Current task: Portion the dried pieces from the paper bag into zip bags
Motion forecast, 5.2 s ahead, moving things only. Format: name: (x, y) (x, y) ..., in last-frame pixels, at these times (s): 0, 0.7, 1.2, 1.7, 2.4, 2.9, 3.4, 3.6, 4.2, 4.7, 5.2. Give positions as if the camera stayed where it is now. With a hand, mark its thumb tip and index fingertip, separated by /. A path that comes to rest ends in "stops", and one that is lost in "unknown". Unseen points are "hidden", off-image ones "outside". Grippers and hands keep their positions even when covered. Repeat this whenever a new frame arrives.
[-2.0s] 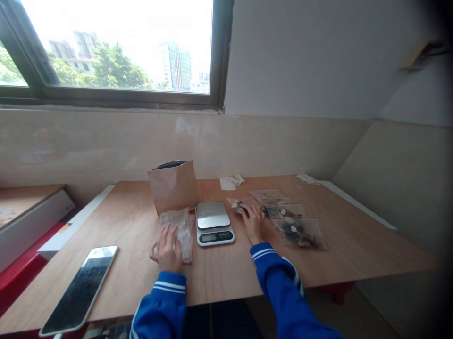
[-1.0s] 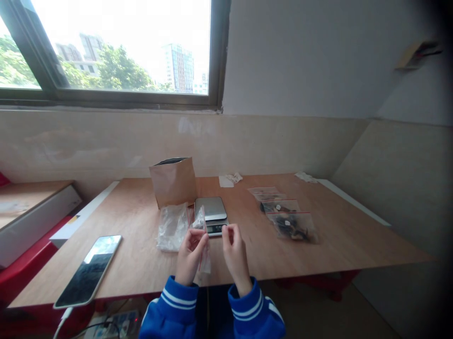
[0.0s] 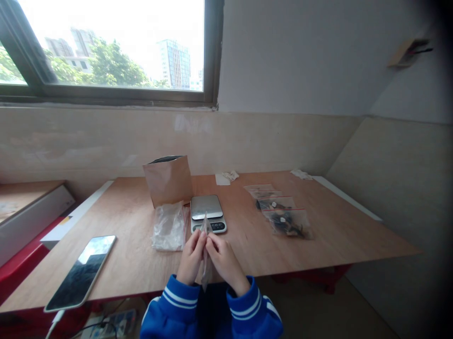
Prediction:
clear zip bag with red seal: (205, 247) (215, 234) (201, 234) (177, 214) (182, 220) (180, 220) (179, 218) stops
handful of dark dried pieces: hidden hidden hidden hidden (181, 212) (180, 215) (180, 181) (174, 154) (170, 162) hidden hidden
left hand: (208, 234)/(204, 244) (189, 230)/(194, 243) (194, 231)/(208, 228) (172, 209)/(180, 207) (174, 214)/(179, 211) (174, 213)/(181, 212) (172, 215)/(177, 215) (171, 216)/(177, 215) (173, 216)/(180, 215) (173, 215)/(180, 215) (170, 214)/(180, 209)
right hand: (205, 240)/(202, 249) (237, 227)/(236, 242) (219, 229)/(219, 246) (176, 209)/(168, 208) (177, 229)/(177, 212) (176, 228)/(174, 211) (177, 185)/(177, 179) (169, 157)/(171, 151) (165, 165)/(163, 160) (167, 168)/(162, 164) (178, 217)/(176, 220)

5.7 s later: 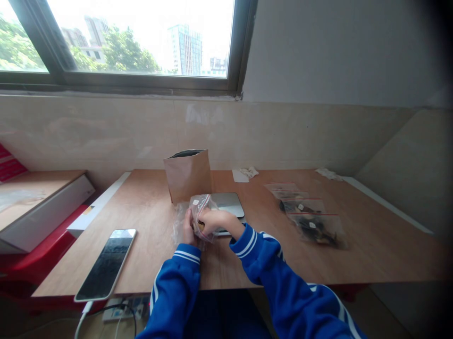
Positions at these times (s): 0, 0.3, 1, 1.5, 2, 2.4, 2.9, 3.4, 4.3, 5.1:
clear zip bag with red seal: (202, 217) (203, 216) (193, 212) (195, 212) (194, 212) (194, 212) (195, 213) (194, 212) (201, 205) (204, 201)
handful of brown dried pieces: (202, 225) (203, 223) (201, 152) (194, 146) (185, 154) (188, 154) hidden hidden hidden hidden
left hand: (190, 209)/(200, 205) (190, 210)/(201, 207) (185, 211)/(190, 204) (185, 211)/(193, 205) (185, 211)/(195, 207) (184, 211)/(195, 206) (184, 210)/(194, 206) (184, 210)/(194, 207) (199, 220)/(193, 202) (200, 212)/(198, 208)
right hand: (202, 238)/(198, 228) (201, 236)/(195, 229) (196, 155)/(193, 143) (190, 148)/(186, 141) (182, 158)/(177, 151) (182, 156)/(186, 147) (180, 156)/(184, 159) (179, 162)/(186, 169) (198, 208)/(203, 214) (201, 209)/(204, 209)

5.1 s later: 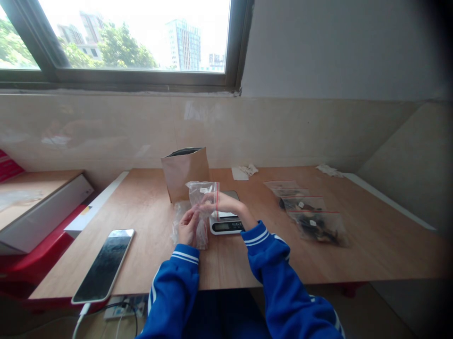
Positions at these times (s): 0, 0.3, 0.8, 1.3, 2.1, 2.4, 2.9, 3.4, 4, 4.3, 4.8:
clear zip bag with red seal: (202, 200) (189, 197) (193, 198) (193, 198) (217, 203) (218, 204) (215, 224) (198, 225) (191, 224) stops
clear zip bag with red seal: (319, 228) (319, 228) (319, 228) (319, 228) (319, 228) (319, 228) (319, 228) (319, 228) (319, 228) (319, 227) (289, 231)
small dried piece: hidden (203, 189) (187, 146) (187, 151) hidden hidden hidden hidden hidden hidden hidden
left hand: (199, 211)/(196, 207) (188, 211)/(186, 210) (189, 212)/(188, 210) (189, 213)/(187, 211) (194, 214)/(192, 211) (195, 216)/(189, 210) (196, 225)/(194, 217) (177, 204)/(170, 204) (198, 227)/(194, 215) (196, 226)/(189, 217) (216, 234)/(212, 218)
right hand: (199, 209)/(202, 208) (202, 188)/(203, 184) (192, 146)/(186, 147) (189, 151)/(186, 154) (229, 188)/(221, 189) (220, 224)/(221, 216) (229, 234)/(226, 233) (215, 231)/(214, 230) (264, 222)/(263, 219) (295, 234)/(297, 230) (295, 227)/(293, 222)

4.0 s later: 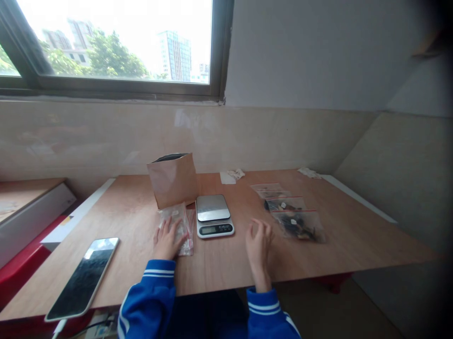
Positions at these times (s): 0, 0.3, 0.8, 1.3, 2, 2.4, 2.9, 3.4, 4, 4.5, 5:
clear zip bag with red seal: (299, 226) (299, 226) (270, 231) (240, 249) (213, 243) (214, 231) (217, 229) (222, 236) (232, 238) (210, 226) (196, 215)
left hand: (186, 233)/(182, 221) (184, 232)/(177, 223) (201, 238)/(198, 223) (212, 240)/(209, 232) (208, 232)/(206, 241) (216, 233)/(213, 241) (221, 233)/(216, 243) (208, 229)/(205, 239) (214, 234)/(229, 229) (192, 222)/(205, 232) (180, 216)/(188, 231)
right hand: (248, 225)/(248, 221) (279, 235)/(280, 231) (274, 227)/(273, 222) (246, 236)/(248, 231) (243, 228)/(243, 226) (217, 242)/(219, 251) (221, 237)/(217, 245) (237, 226)/(239, 238) (259, 223)/(256, 239) (247, 223)/(244, 225) (198, 214)/(190, 212)

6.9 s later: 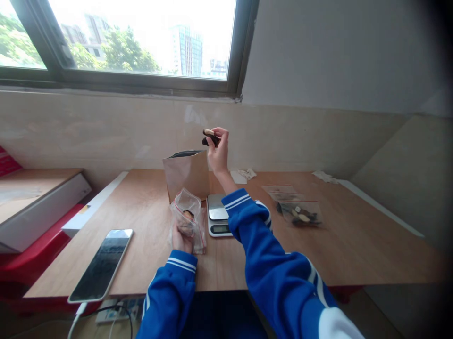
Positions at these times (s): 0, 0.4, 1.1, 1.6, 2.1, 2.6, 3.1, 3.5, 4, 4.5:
clear zip bag with red seal: (186, 215) (186, 213) (185, 213) (186, 213) (190, 211) (201, 210) (199, 203) (201, 206) (205, 211) (202, 209)
handful of dark and tan dried pieces: (210, 137) (202, 154) (198, 151) hidden hidden hidden hidden hidden hidden hidden
few brown dried slices: (188, 215) (188, 215) (187, 216) (188, 216) (193, 213) (202, 222) (201, 215) (199, 215) (204, 214) (204, 214)
left hand: (179, 218)/(188, 215) (179, 220)/(186, 216) (179, 219)/(186, 216) (181, 219)/(187, 218) (183, 220)/(189, 216) (196, 225)/(200, 213) (199, 220)/(197, 211) (196, 221)/(192, 220) (198, 223)/(193, 222) (194, 219)/(189, 217)
right hand: (211, 137)/(210, 131) (202, 155)/(199, 152) (195, 150)/(190, 149) (194, 157)/(183, 158) (206, 168)/(199, 170) (205, 217)/(201, 214) (207, 209)/(203, 202) (200, 213)/(197, 207) (198, 219)/(195, 215) (199, 215)/(197, 210)

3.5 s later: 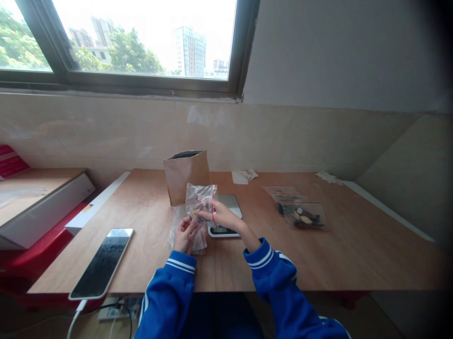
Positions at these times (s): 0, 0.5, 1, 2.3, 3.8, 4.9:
clear zip bag with red seal: (201, 206) (205, 212) (202, 209) (192, 216) (203, 222) (209, 224)
few brown dried slices: (198, 216) (204, 214) (203, 215) (194, 152) hidden hidden
left hand: (195, 221)/(192, 220) (198, 223)/(193, 222) (194, 219)/(190, 217) (185, 220)/(184, 220) (190, 230)/(185, 227) (197, 221)/(194, 219)
right hand: (199, 213)/(197, 208) (198, 219)/(195, 216) (199, 216)/(197, 211) (192, 153)/(187, 150) (223, 200)/(222, 209) (232, 228)/(221, 235)

